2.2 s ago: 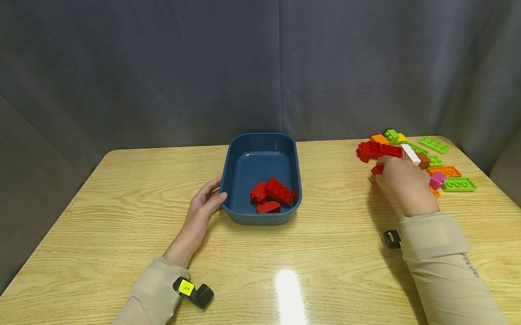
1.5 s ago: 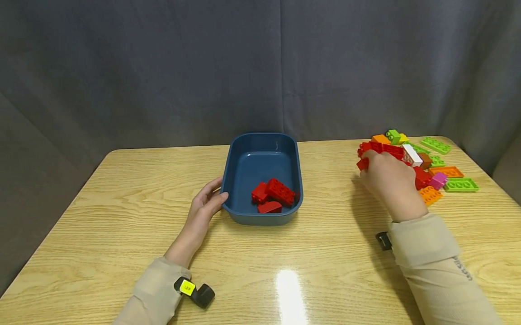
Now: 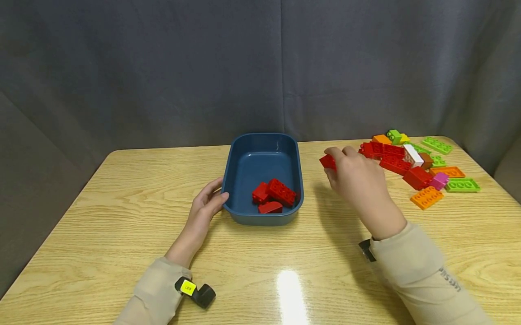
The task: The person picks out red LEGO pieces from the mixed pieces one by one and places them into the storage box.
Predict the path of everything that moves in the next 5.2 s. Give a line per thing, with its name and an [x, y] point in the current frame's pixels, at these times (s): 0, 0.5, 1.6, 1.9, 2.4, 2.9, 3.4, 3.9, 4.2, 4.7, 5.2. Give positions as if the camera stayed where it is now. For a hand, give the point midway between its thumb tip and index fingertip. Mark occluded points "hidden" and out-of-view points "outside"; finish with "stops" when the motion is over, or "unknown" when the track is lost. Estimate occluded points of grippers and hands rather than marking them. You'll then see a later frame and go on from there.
red sloped LEGO brick: [328, 162] [309, 163] [278, 188] [277, 190] [276, 191] [277, 191] [280, 207] stops
right hand: [324, 162] [306, 164] [277, 185] [274, 189] [274, 191] [276, 189] [288, 178] [308, 168] [320, 169] [341, 165] [361, 160]

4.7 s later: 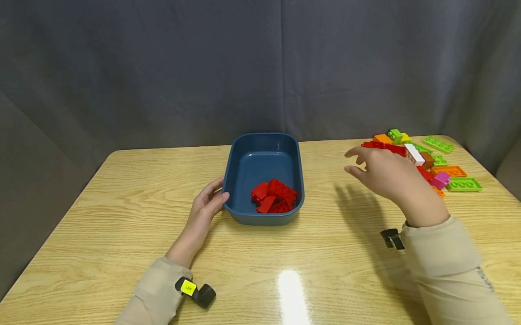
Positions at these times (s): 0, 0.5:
right hand: [342, 165] [362, 160]

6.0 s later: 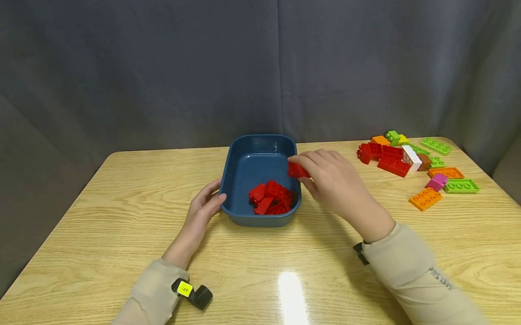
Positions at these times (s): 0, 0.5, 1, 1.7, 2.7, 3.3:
tall red LEGO brick: [298, 170] [285, 178] [279, 187] [285, 187] stops
right hand: [294, 170] [282, 178] [276, 187] [280, 183] [330, 159] [348, 154]

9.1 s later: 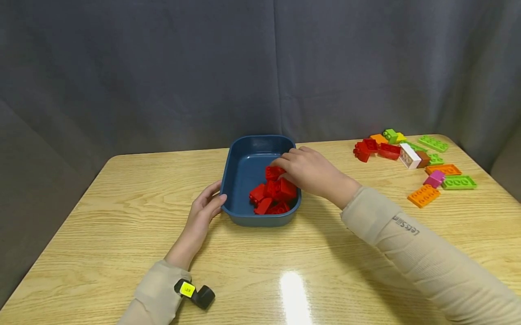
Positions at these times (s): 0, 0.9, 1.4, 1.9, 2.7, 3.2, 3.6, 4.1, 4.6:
long red LEGO brick: [275, 173] [269, 182] stops
right hand: [277, 172] [288, 160] [321, 149] [336, 155] [352, 152] [356, 156] stops

